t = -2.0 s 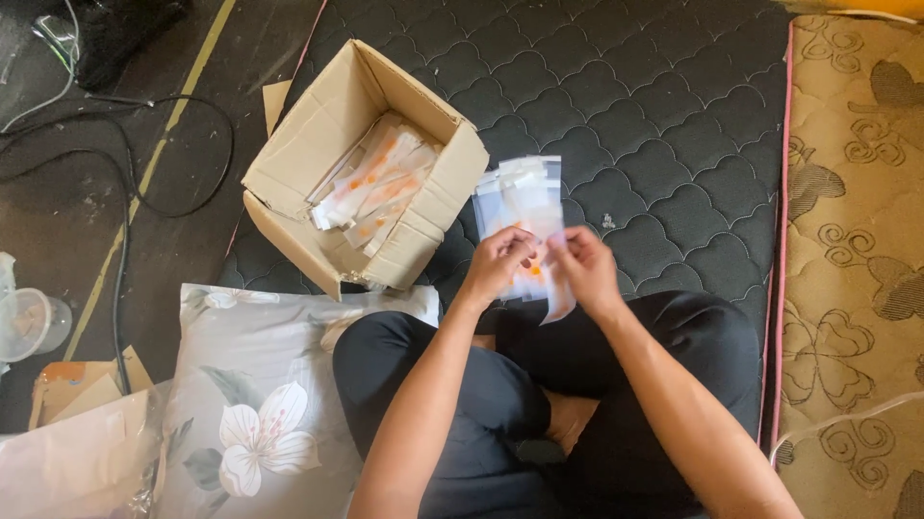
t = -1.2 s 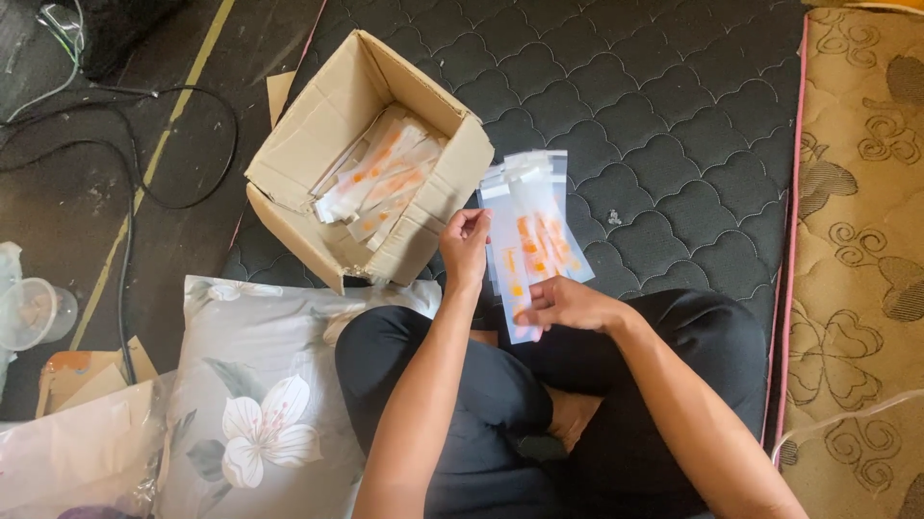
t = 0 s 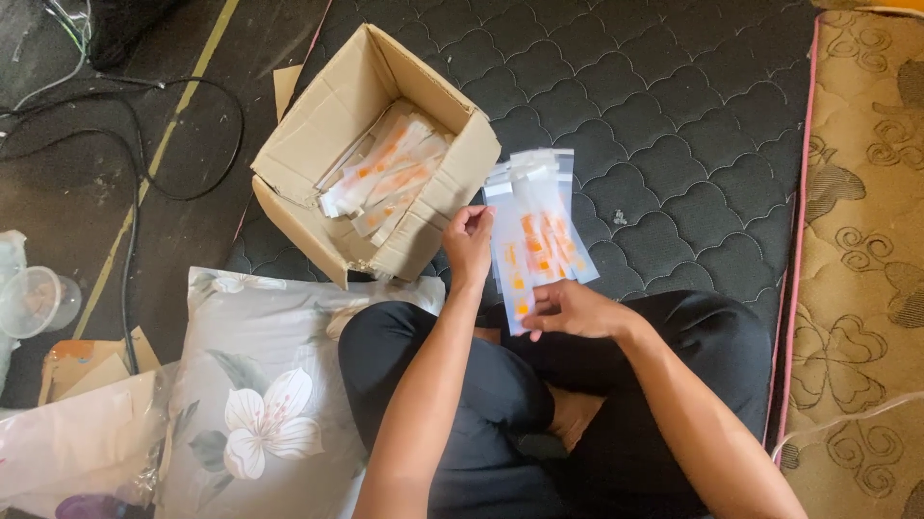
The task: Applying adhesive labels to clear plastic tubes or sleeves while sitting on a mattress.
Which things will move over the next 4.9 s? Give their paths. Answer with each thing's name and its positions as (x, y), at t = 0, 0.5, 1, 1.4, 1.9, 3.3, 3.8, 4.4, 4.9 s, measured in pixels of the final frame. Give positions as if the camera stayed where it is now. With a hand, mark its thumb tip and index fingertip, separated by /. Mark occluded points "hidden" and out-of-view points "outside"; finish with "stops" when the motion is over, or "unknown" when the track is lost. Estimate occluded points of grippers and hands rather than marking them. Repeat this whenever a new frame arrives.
clear plastic sleeve with orange print: (511, 261) (530, 262) (542, 253) (516, 263) (517, 266) (552, 230) (602, 247) (568, 206) (556, 206)
left hand: (489, 212)/(488, 209) (535, 282)/(529, 278) (533, 235)/(535, 234) (498, 214)/(501, 212) (505, 217)/(507, 213) (519, 226)/(510, 229) (556, 257)/(559, 259) (481, 216)/(489, 228) (476, 215)/(481, 214)
right hand: (526, 328)/(518, 323) (539, 267)/(539, 260) (556, 238)/(541, 233) (528, 287)/(521, 294) (526, 306)/(519, 317) (641, 216)/(583, 214) (552, 242)/(557, 253) (591, 201)/(590, 202) (581, 204)/(588, 210)

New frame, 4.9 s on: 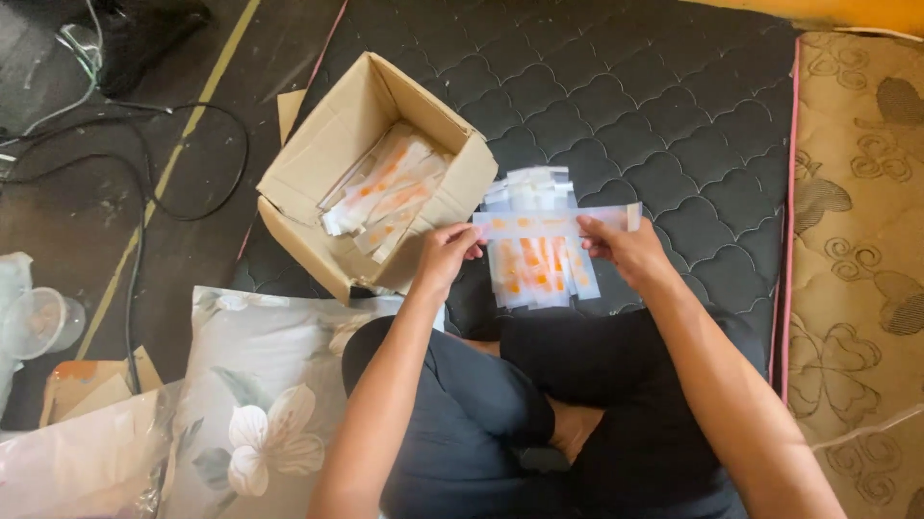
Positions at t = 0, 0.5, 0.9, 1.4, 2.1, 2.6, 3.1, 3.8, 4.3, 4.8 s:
clear plastic sleeve with orange print: (556, 223) (555, 223) (551, 243) (544, 273) (526, 216) (543, 273) (517, 298) (529, 294) (529, 271) (530, 264)
left hand: (478, 233)/(483, 232) (478, 231)/(483, 227) (475, 245)/(473, 246) (445, 273)/(457, 277) (436, 253)/(433, 257) (505, 262)/(509, 254) (495, 241)/(495, 249) (505, 232)/(505, 245) (516, 211)/(517, 223) (517, 202)/(518, 214)
right hand: (579, 221)/(587, 226) (579, 224)/(584, 227) (580, 245)/(587, 242) (593, 272)/(596, 279) (583, 191)/(569, 193) (537, 237)/(539, 254) (514, 285)/(516, 292) (538, 323)/(542, 331) (534, 337)/(536, 340) (533, 327)/(537, 332)

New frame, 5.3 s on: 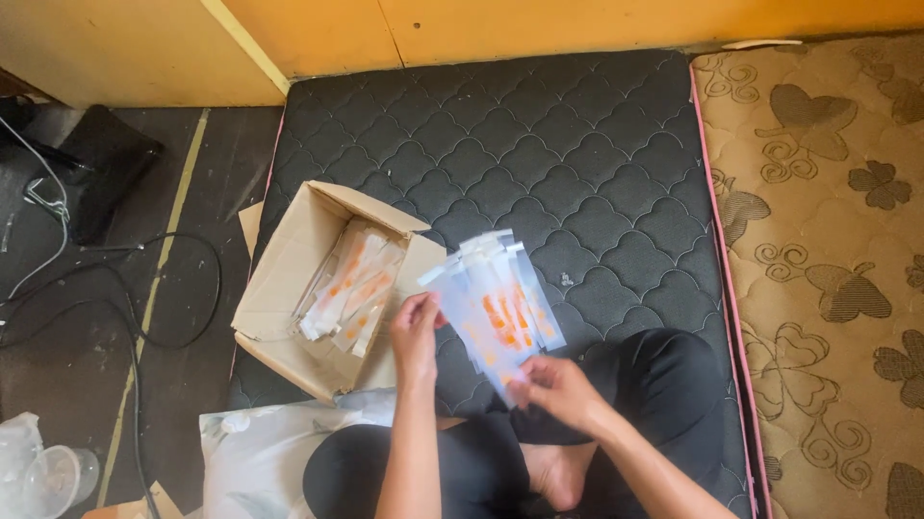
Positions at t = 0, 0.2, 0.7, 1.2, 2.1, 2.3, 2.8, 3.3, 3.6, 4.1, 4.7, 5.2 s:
clear plastic sleeve with orange print: (475, 334) (475, 328) (505, 335) (463, 313) (465, 316) (462, 316) (479, 335) (463, 349) (455, 345) (448, 338) (456, 337) (458, 368)
left hand: (436, 298)/(439, 297) (422, 323)/(420, 325) (448, 354)/(443, 347) (407, 330)/(407, 330) (410, 334)/(412, 335) (407, 336)/(407, 336) (448, 347)/(445, 331) (435, 309)/(436, 309) (418, 286)/(421, 285) (418, 278)/(419, 275) (422, 279)/(426, 278) (458, 339)/(459, 338)
right hand: (512, 386)/(520, 389) (539, 342)/(537, 341) (460, 341)/(462, 355) (514, 299)/(515, 298) (530, 301)/(529, 298) (523, 307)/(522, 299) (476, 300)/(474, 293) (458, 335)/(455, 319) (468, 367)/(465, 345) (474, 393)/(466, 375) (483, 392)/(477, 383) (464, 388)/(462, 383)

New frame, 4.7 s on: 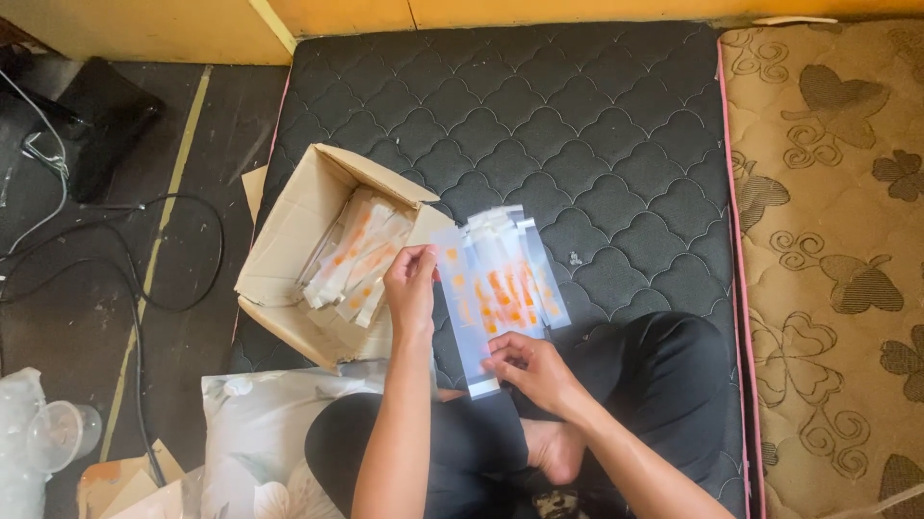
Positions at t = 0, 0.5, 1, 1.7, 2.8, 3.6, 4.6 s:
clear plastic sleeve with orange print: (465, 311) (466, 343) (469, 319) (449, 303) (474, 291) (480, 289) hidden
left hand: (432, 251)/(436, 250) (465, 314)/(466, 313) (446, 302)/(451, 297) (421, 250)/(423, 251) (457, 252)/(455, 252) (488, 283)/(478, 271) (353, 265)/(346, 256)
right hand: (490, 368)/(484, 358) (474, 362)/(472, 358) (484, 315)/(461, 303) (481, 371)/(464, 359) (501, 350)/(491, 348) (488, 317)/(496, 315) (368, 257)/(355, 245)

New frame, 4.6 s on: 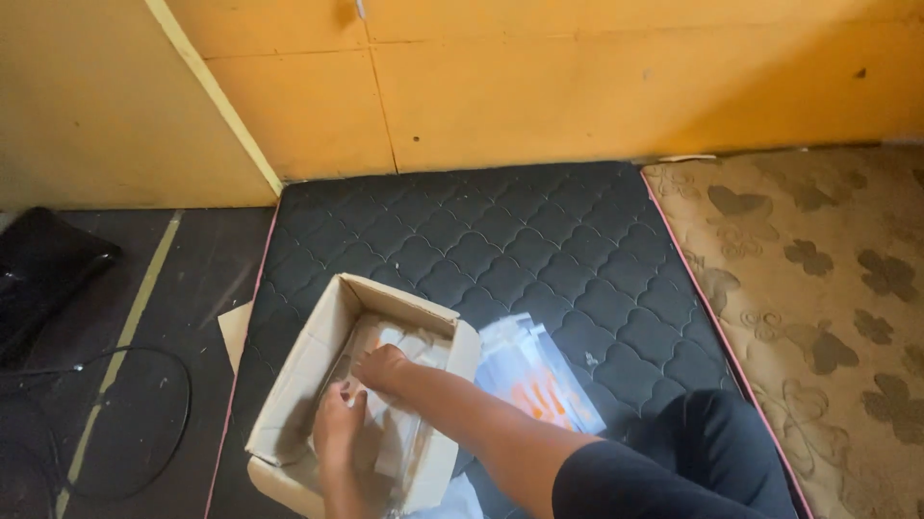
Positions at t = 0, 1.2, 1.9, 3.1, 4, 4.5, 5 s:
clear plastic sleeve with orange print: (361, 378) (520, 375) (540, 397) (543, 387) (572, 394) (545, 414) (528, 412)
left hand: (361, 392)/(348, 384) (490, 410)/(475, 396) (488, 414)/(484, 420) (489, 403)/(491, 415) (547, 398)/(534, 382) (521, 363)/(520, 364) (506, 355)/(506, 356)
right hand: (375, 381)/(356, 370) (513, 379)/(512, 389) (600, 370)/(600, 372) (604, 367)/(602, 360) (568, 379)/(568, 376) (554, 436)/(548, 416) (558, 482)/(546, 455)

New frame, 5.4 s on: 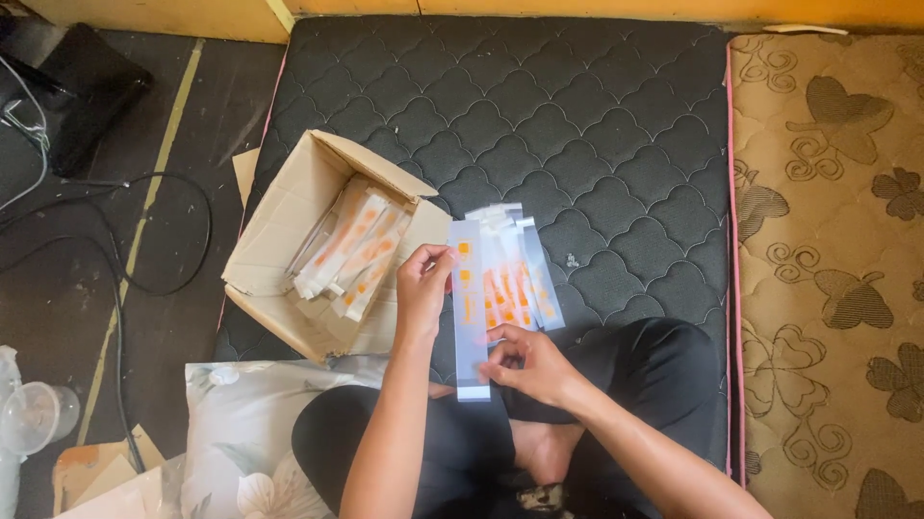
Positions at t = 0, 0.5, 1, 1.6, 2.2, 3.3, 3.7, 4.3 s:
clear plastic sleeve with orange print: (468, 310) (470, 310) (485, 287) (526, 310) (491, 298) (489, 296) (510, 304) (501, 360)
left hand: (454, 254)/(456, 253) (455, 254)/(456, 254) (429, 281)/(421, 279) (461, 322)/(456, 320) (416, 315)/(426, 312) (410, 316)/(419, 306) (450, 340)/(453, 340) (474, 312)/(476, 308)
right hand: (484, 375)/(481, 351) (485, 374)/(482, 360) (546, 299)/(544, 298) (511, 309)/(512, 308) (545, 291)/(550, 290) (544, 287)/(547, 284) (548, 282)/(545, 272) (486, 323)/(489, 305)

